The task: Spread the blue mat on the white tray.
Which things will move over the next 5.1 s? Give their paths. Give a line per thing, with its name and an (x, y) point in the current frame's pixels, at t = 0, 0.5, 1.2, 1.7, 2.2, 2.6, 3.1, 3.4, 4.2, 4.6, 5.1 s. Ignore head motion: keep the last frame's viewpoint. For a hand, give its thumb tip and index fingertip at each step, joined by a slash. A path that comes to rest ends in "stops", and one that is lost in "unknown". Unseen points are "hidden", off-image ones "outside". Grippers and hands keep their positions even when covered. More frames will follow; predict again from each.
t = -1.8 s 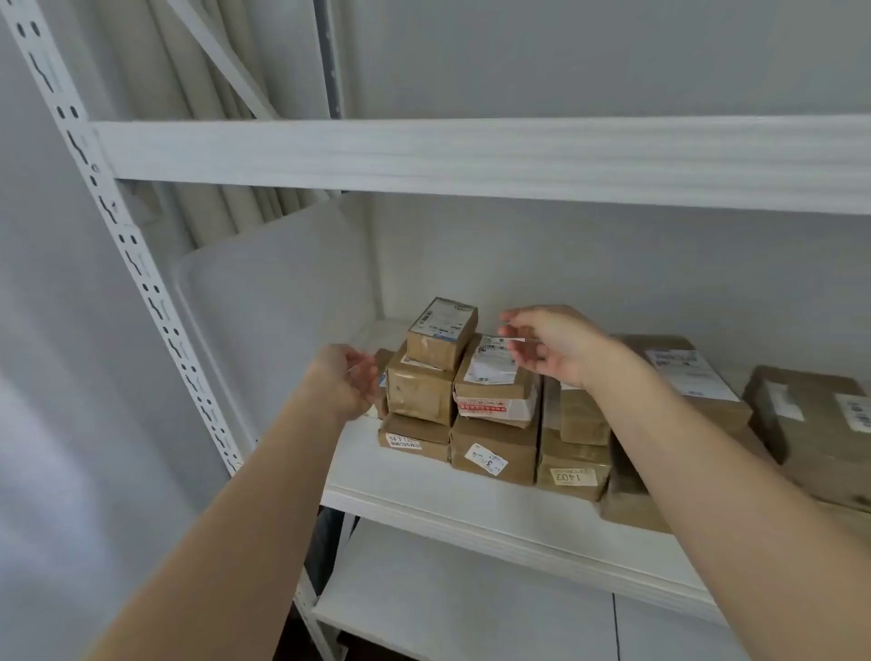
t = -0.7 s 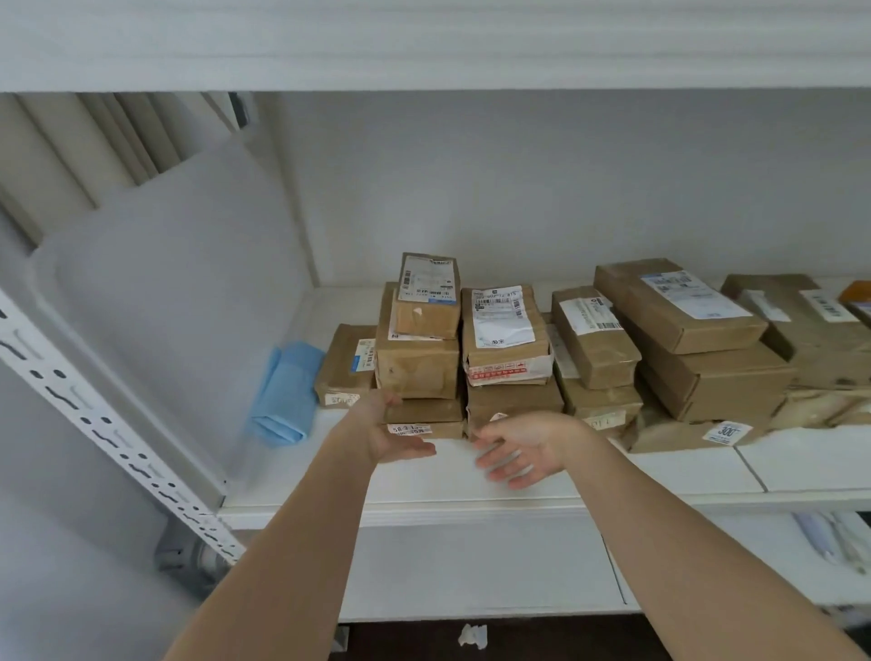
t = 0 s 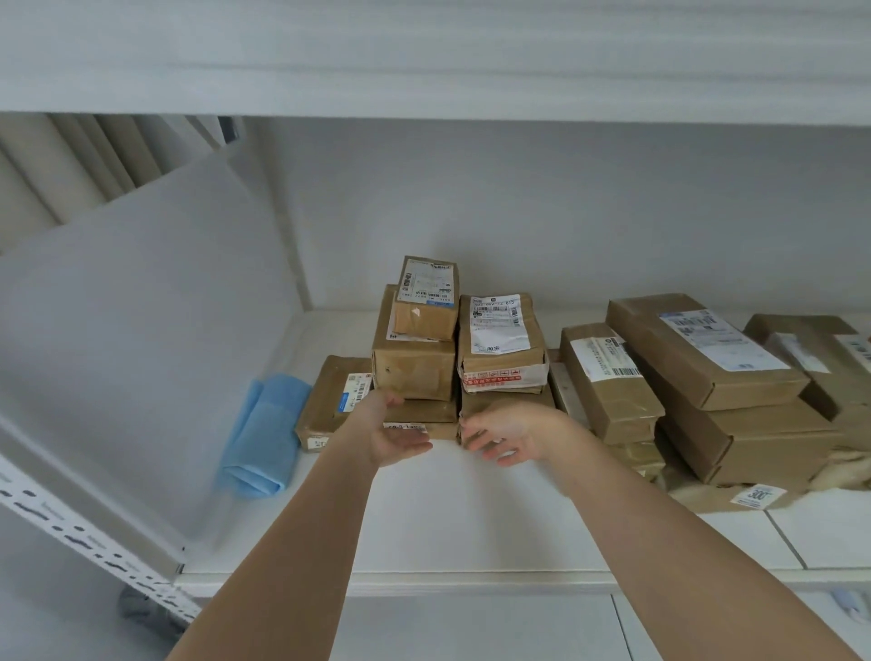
small cardboard box with blue-and-white label: (335, 399) (335, 399) (335, 399) (360, 397) (362, 406) (357, 398) (399, 296) (486, 271) (496, 263) stops
cardboard box with red-printed tape: (502, 342) (499, 309) (499, 285) (505, 292) (505, 292) (505, 292) (505, 292) (505, 292) (505, 292) (533, 294) (516, 312)
cardboard box with tilted white sticker: (506, 402) (490, 381) (495, 359) (505, 355) (507, 363) stops
small cardboard box with large grey label: (426, 296) (430, 272) (429, 261) stops
taped medium cardboard box: (414, 361) (420, 327) (425, 308) (415, 307) (415, 307) (415, 307) (415, 307) (415, 307) (415, 307) (412, 301) (413, 317)
flat cardboard box with small sticker: (423, 418) (429, 384) (434, 366) (422, 370) stops
left hand: (407, 403)/(403, 403) (420, 380)/(421, 386) (423, 368)/(430, 365) (327, 356)/(319, 350) (340, 385)/(339, 396) (345, 390)/(347, 393) (394, 313)/(400, 303) (459, 299)/(463, 301) (490, 301)/(493, 296) (444, 314)/(447, 304) (300, 341)/(302, 345)
right hand: (458, 425)/(462, 439) (471, 385)/(479, 388) (471, 366)/(485, 360) (476, 372)/(483, 372) (390, 410)/(391, 414) (376, 414)/(384, 391) (421, 309)/(426, 305) (510, 274)/(504, 284) (510, 297)/(506, 297) (510, 303)/(507, 306) (385, 338)/(384, 332)

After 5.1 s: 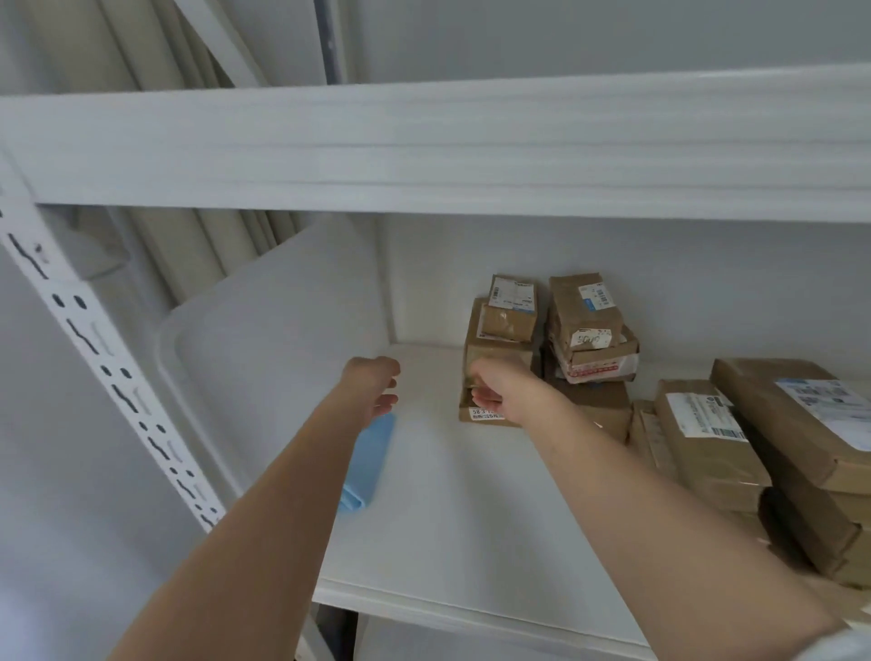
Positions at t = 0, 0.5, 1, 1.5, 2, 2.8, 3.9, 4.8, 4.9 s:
blue mat: (367, 461) (362, 449) (424, 477) (516, 394) (696, 396) (807, 455) (757, 442) stops
white plastic tray: (279, 348) (279, 348) (279, 348) (279, 348) (279, 348) (279, 348) (293, 347) (348, 352) (327, 373)
left hand: (394, 371)/(394, 375) (364, 447)/(351, 448) (411, 482)/(401, 478) (498, 423)/(503, 423) (651, 446)/(654, 441) (660, 466)/(668, 453) (280, 472)/(222, 470) (294, 436)/(279, 494) (295, 439)/(281, 494)
right hand: (469, 376)/(468, 370) (423, 425)/(429, 419) (451, 444)/(458, 440) (511, 415)/(546, 366) (719, 412)/(752, 383) (686, 421)/(695, 378) (350, 480)/(355, 457) (367, 483)/(380, 488) (378, 478)/(396, 491)

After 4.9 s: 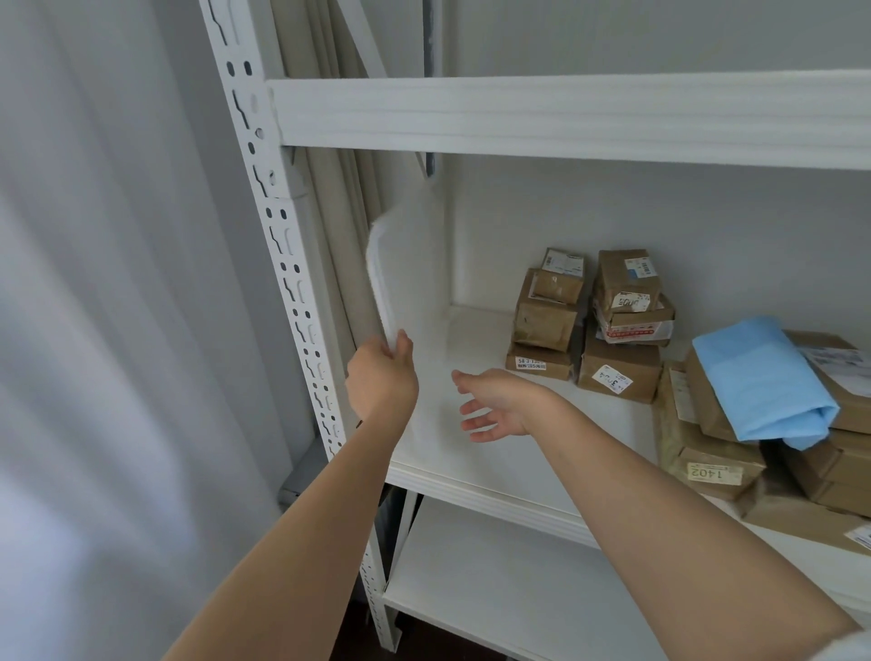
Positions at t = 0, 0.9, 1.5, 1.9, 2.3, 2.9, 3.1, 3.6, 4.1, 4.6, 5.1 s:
blue mat: (764, 382) (764, 382) (764, 382) (764, 382) (764, 382) (764, 382) (764, 382) (764, 382) (764, 382) (764, 382) (751, 354)
white plastic tray: (412, 300) (382, 425) (393, 528) (418, 574) (518, 613) (516, 602) (515, 572) (521, 486) (519, 467) (523, 449) (523, 449)
left hand: (395, 334)/(387, 365) (251, 425)/(263, 452) (166, 508)/(178, 564) (235, 541)/(226, 550) (322, 647)/(326, 642) (327, 623)/(331, 584) (346, 587)/(333, 572) (422, 511)/(412, 491) (419, 464)/(393, 478) (501, 431)/(489, 438) (586, 404)/(591, 405)
right hand: (449, 375)/(458, 393) (523, 472)/(529, 479) (551, 565)/(533, 555) (578, 622)/(585, 613) outside/(634, 650) (599, 654)/(585, 644) (591, 626)/(571, 633) (580, 569)/(562, 568) (551, 527)/(534, 558) (577, 453)/(576, 458) (726, 398)/(727, 352)

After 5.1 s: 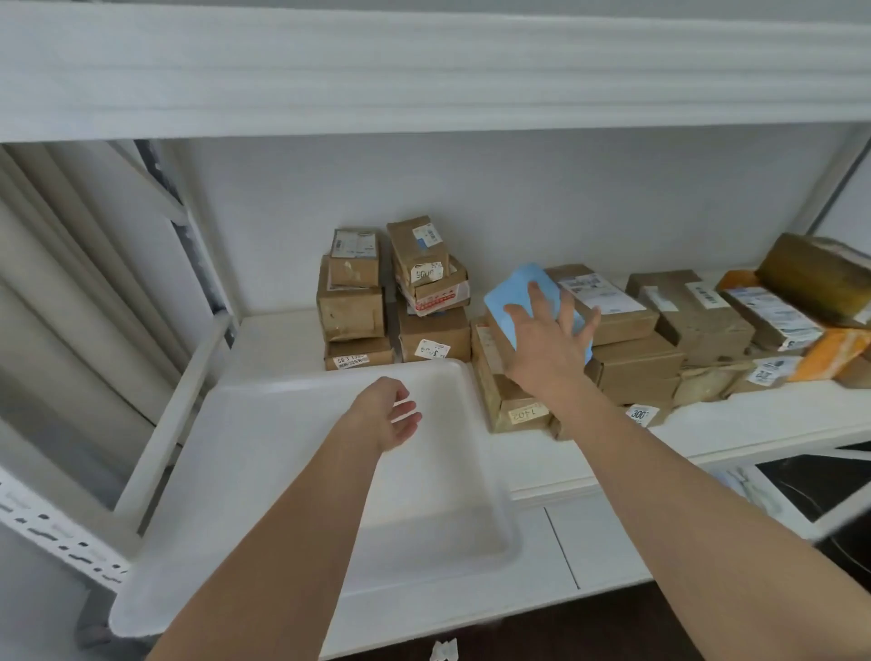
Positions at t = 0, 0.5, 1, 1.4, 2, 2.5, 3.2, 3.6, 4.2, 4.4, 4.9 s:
blue mat: (528, 303) (524, 303) (411, 272) (368, 334) (327, 396) (332, 386) (337, 374) (319, 391) (352, 459) (366, 474) (383, 480)
left hand: (408, 395)/(413, 395) (430, 362)/(437, 362) (397, 346)/(402, 353) (344, 358)/(337, 356) (304, 325)/(299, 339) (314, 307)/(333, 341) (237, 324)/(283, 352) (230, 334)/(276, 351) (317, 357)/(370, 407) (345, 364)/(374, 411) (366, 368)/(366, 395)
right hand: (519, 350)/(510, 307) (545, 351)/(528, 314) (461, 285)/(439, 254) (416, 306)/(413, 307) (358, 345)/(390, 305) (349, 386)/(355, 355) (416, 360)/(402, 357) (412, 342)/(415, 359) (397, 350)/(403, 386) (395, 356)/(394, 390) (377, 389)/(366, 395)

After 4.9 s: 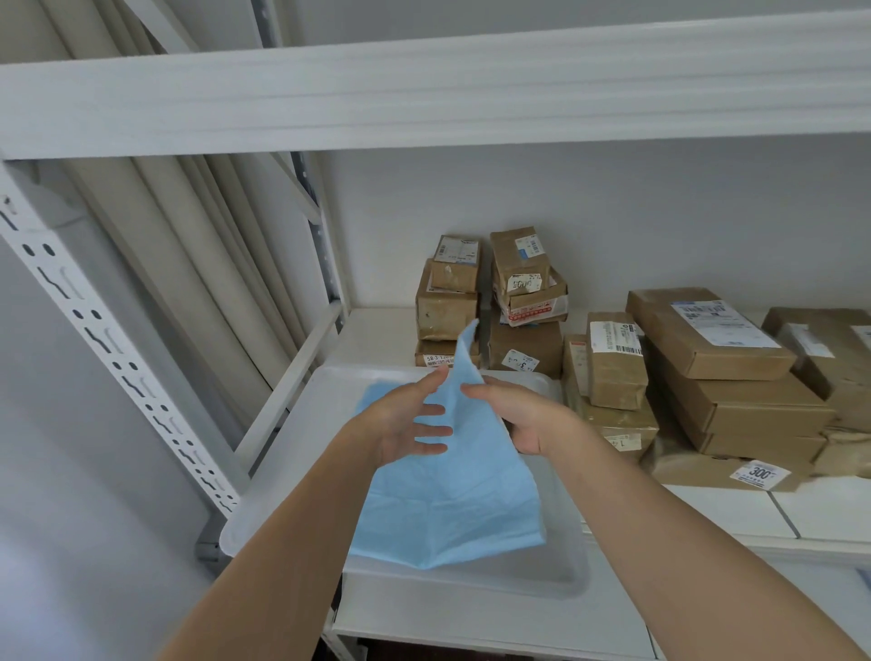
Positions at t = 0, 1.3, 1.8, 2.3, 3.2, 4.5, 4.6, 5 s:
blue mat: (452, 477) (443, 386) (410, 410) (406, 445) (411, 466) (405, 466) stops
left hand: (451, 365)/(447, 392) (396, 342)/(388, 337) (276, 389)/(256, 343) (263, 431)/(260, 409) (377, 569)/(398, 498) (402, 465)/(392, 435) (395, 469)/(382, 426) (386, 451)/(370, 413)
right hand: (458, 388)/(447, 392) (500, 350)/(500, 339) (538, 393)/(560, 367) (539, 422)/(567, 432) (440, 529)/(452, 484) (475, 459)/(486, 444) (473, 457)/(483, 439) (458, 426)/(473, 402)

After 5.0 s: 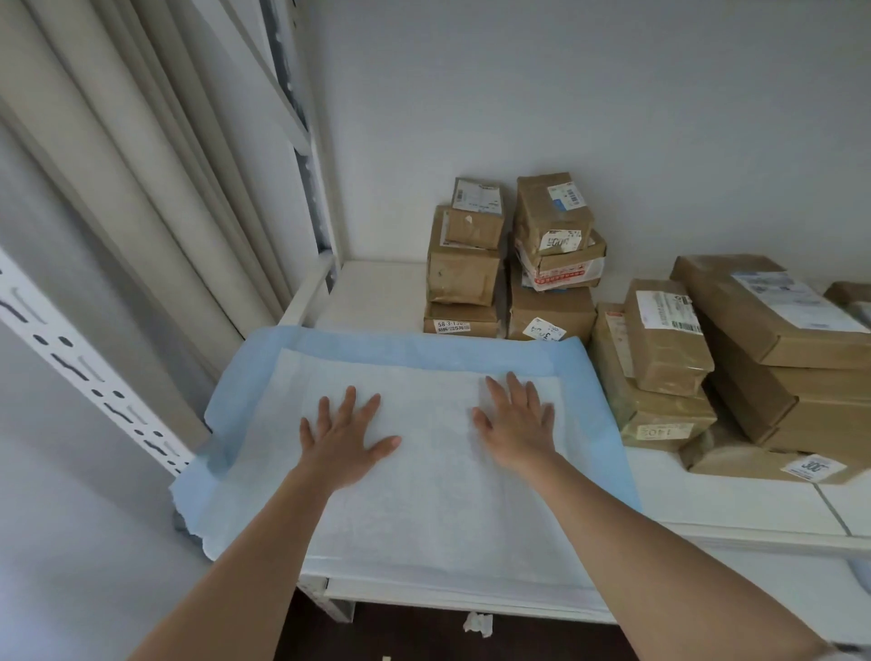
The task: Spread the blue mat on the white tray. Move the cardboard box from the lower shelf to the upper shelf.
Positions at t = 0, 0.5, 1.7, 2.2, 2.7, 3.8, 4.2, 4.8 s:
blue mat: (415, 457) (419, 459) (416, 454) (426, 457) (425, 455) (448, 445) stops
left hand: (396, 433)/(375, 388) (399, 423)/(369, 373) (370, 418)/(338, 379) (371, 434)/(333, 402) (371, 436)/(343, 399) (469, 346)/(436, 330) (563, 272)/(521, 289) (545, 208)/(518, 228)
right hand: (479, 406)/(493, 378) (534, 378)/(571, 352) (547, 411)/(572, 382) (551, 453)/(565, 414) (566, 459)/(568, 417) (560, 348)/(560, 314) (618, 296)/(619, 261) (587, 248)/(591, 207)

